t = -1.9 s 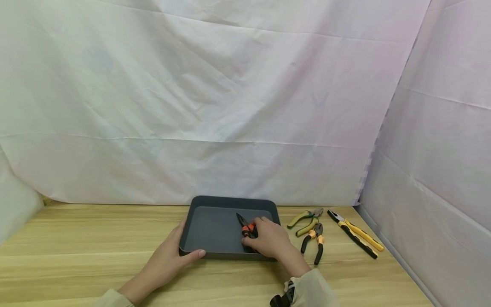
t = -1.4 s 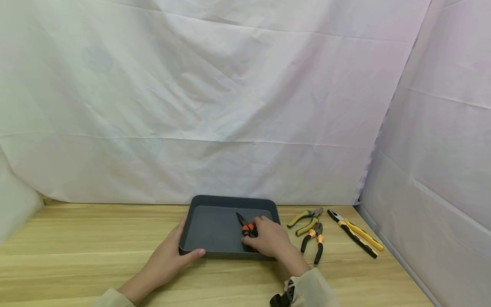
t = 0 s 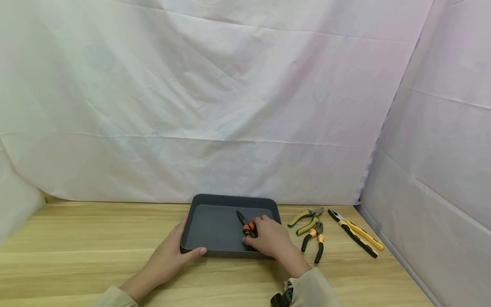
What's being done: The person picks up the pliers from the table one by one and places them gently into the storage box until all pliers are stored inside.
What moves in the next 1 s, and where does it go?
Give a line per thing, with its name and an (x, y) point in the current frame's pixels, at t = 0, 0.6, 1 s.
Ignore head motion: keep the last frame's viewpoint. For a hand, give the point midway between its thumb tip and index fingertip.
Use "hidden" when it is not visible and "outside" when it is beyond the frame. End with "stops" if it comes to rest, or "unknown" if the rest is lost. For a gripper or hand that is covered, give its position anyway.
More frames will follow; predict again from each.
right hand: (248, 235) (248, 228) (257, 220)

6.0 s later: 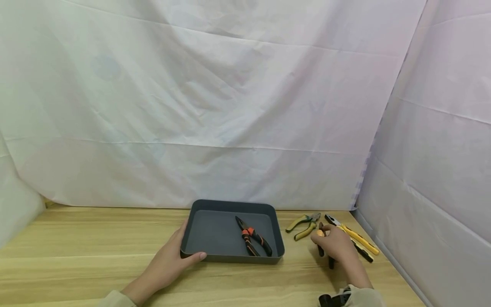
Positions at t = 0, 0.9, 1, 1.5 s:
orange and black pliers: (323, 238) (315, 221) (312, 218) (288, 206)
right hand: (320, 235) (312, 217) (307, 214) (284, 205)

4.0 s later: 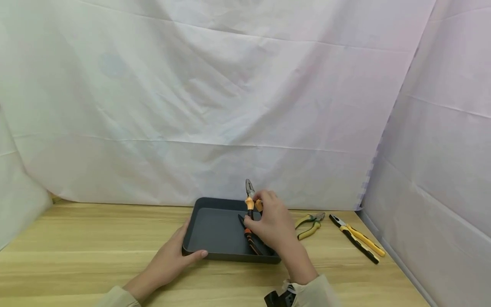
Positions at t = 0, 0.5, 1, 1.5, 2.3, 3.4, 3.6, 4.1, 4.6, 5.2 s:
orange and black pliers: hidden (246, 212) (242, 218) (239, 222) (237, 226) (234, 237) stops

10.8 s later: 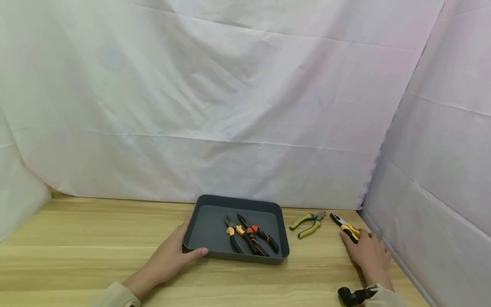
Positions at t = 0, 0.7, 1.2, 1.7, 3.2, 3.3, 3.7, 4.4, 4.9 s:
large yellow and black pliers: (353, 233) (354, 233) (353, 232) (354, 231) (366, 222) (365, 221) (359, 219) (347, 202) (335, 193)
right hand: (354, 232) (356, 232) (356, 232) (357, 231) (371, 223) (369, 221) (360, 213) (343, 196) (332, 187)

